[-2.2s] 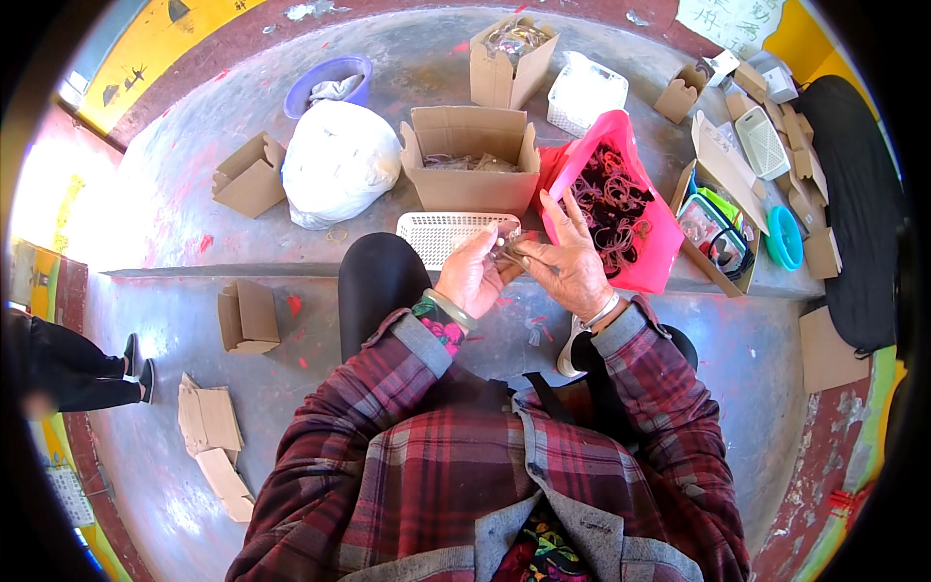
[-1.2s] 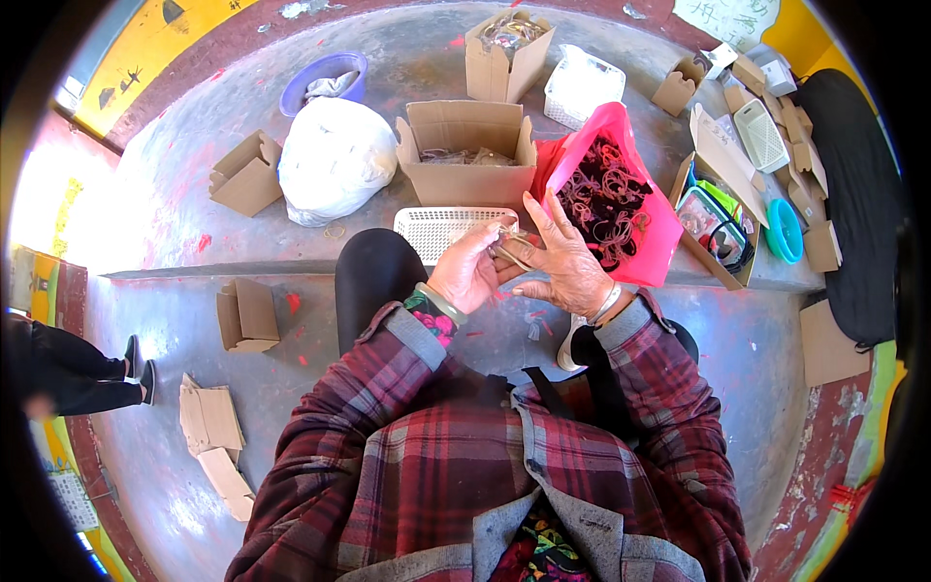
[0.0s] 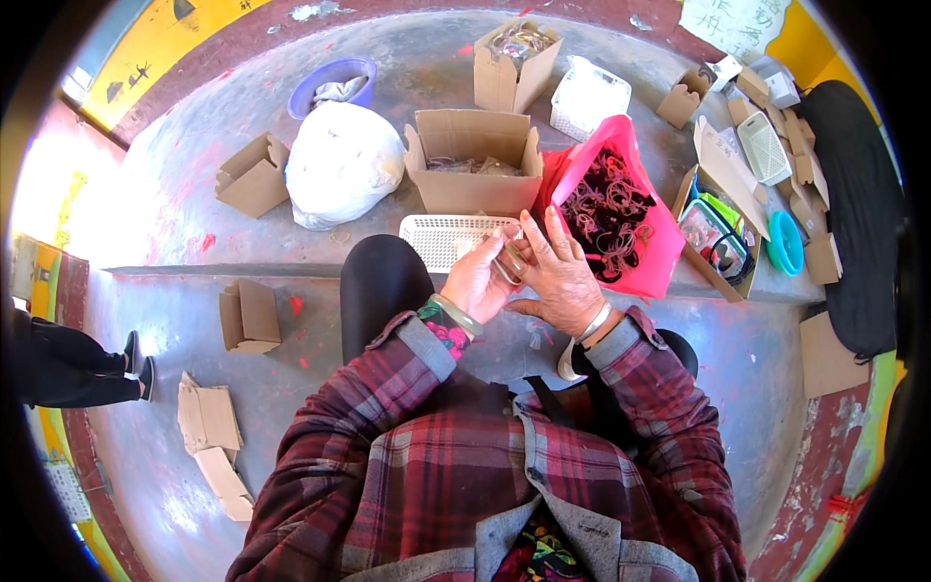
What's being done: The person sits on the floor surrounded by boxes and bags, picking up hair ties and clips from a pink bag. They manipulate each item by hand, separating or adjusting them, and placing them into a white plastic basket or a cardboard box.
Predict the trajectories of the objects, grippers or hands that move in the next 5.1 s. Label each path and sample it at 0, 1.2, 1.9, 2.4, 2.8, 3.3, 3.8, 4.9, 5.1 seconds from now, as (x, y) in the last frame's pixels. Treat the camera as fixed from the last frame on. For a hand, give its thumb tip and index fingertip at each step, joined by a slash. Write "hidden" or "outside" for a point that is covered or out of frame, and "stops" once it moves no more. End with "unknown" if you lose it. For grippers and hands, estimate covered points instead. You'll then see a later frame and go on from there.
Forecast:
bunch of brown beaded hair ties: (508, 260) (505, 261) (506, 262) (490, 246) (515, 250) (556, 259) (540, 271) stops
left hand: (495, 232)/(521, 226) (493, 231)/(513, 225) (480, 228)/(519, 228) (467, 216)/(482, 208) (488, 226)/(503, 213) (534, 260)/(525, 233) (536, 269)/(549, 269) (537, 267)/(548, 265) (532, 262)/(545, 258)
right hand: (517, 305)/(506, 250) (516, 304)/(505, 254) (516, 307)/(501, 257) (535, 267)/(532, 236) (532, 254)/(526, 257) (567, 258)/(566, 238) (554, 262)/(558, 234) (556, 270)/(551, 259) (555, 269)/(549, 253)

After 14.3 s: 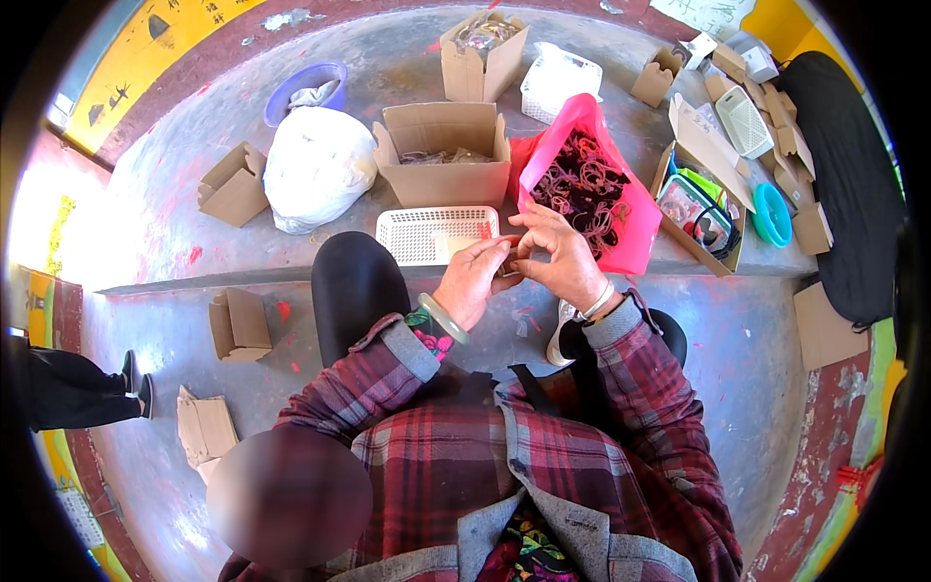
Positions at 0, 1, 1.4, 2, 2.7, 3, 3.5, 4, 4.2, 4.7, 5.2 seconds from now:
bunch of brown beaded hair ties: (509, 263) (505, 263) (504, 263) (510, 265) (509, 261) (507, 261) (511, 268) (514, 269) (514, 264) (511, 267) (507, 313)
left hand: (502, 243)/(519, 242) (494, 237)/(516, 239) (496, 237)/(517, 237) (504, 248)/(519, 242) (497, 239)/(515, 235) (496, 240)/(514, 234) (503, 244)/(518, 242) (508, 251)/(521, 244) (502, 245)/(515, 240) (506, 246)/(516, 241) (503, 292)/(512, 289)
right hand: (521, 264)/(522, 257) (523, 266)/(523, 260) (523, 268)/(521, 262) (523, 257)/(518, 240) (525, 250)/(524, 223) (526, 250)/(523, 221) (528, 256)/(519, 225) (524, 255)/(526, 226) (520, 246)/(530, 225) (527, 256)/(529, 255) (522, 300)/(526, 302)

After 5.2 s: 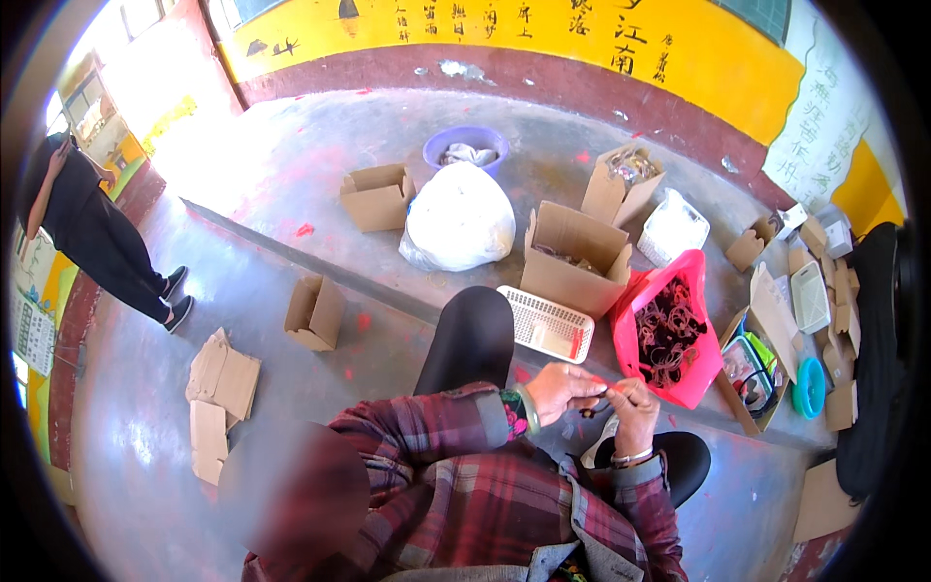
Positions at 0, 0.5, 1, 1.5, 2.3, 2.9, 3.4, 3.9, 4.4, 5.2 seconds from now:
bunch of brown beaded hair ties: (594, 400) (583, 411) (582, 411) (576, 396) (558, 380) (572, 390) (561, 383) stops
left hand: (597, 383)/(603, 384) (587, 389)/(592, 392) (586, 392)/(592, 389) (571, 374)/(575, 374) (550, 361)/(560, 361) (568, 369)/(580, 371) (558, 367)/(571, 367) (560, 377)/(565, 383) (561, 379)/(559, 390) (562, 379)/(567, 383)
right hand: (609, 394)/(612, 396) (598, 405)/(600, 407) (598, 407)/(598, 403) (588, 383)/(586, 385) (570, 365)/(568, 369) (596, 371)/(587, 380) (586, 376)/(587, 370) (571, 382)/(574, 373) stops

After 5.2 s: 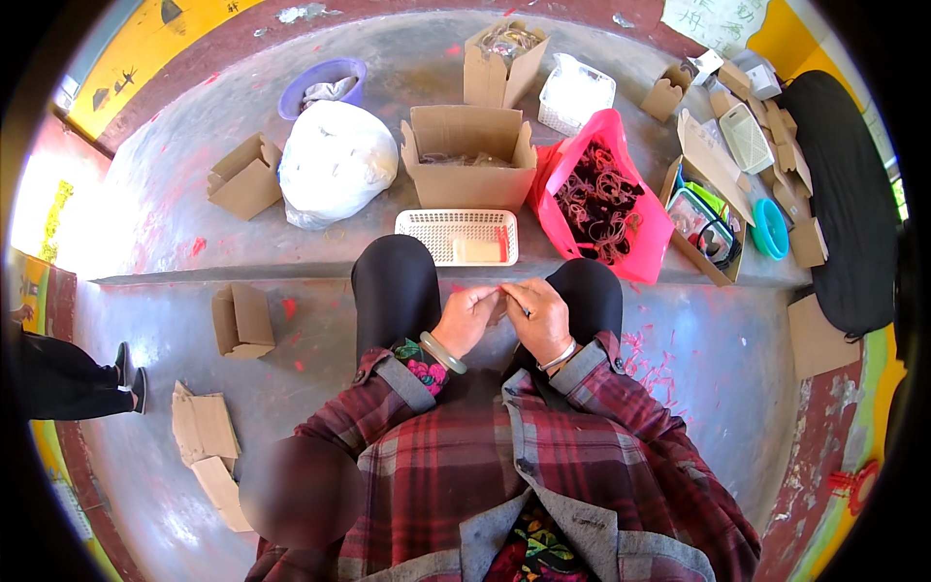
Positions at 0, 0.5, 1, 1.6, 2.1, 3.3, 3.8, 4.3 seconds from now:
bunch of brown beaded hair ties: (499, 306) (494, 307) (495, 310) (502, 310) (499, 307) (510, 313) (509, 317) (514, 324)
right hand: (513, 298)/(509, 285) (507, 301)/(508, 289) (510, 299)/(511, 295) (515, 294)/(514, 288) (620, 268)/(617, 264) (658, 307)/(651, 305) (524, 305)/(523, 300) (524, 307)/(520, 301)

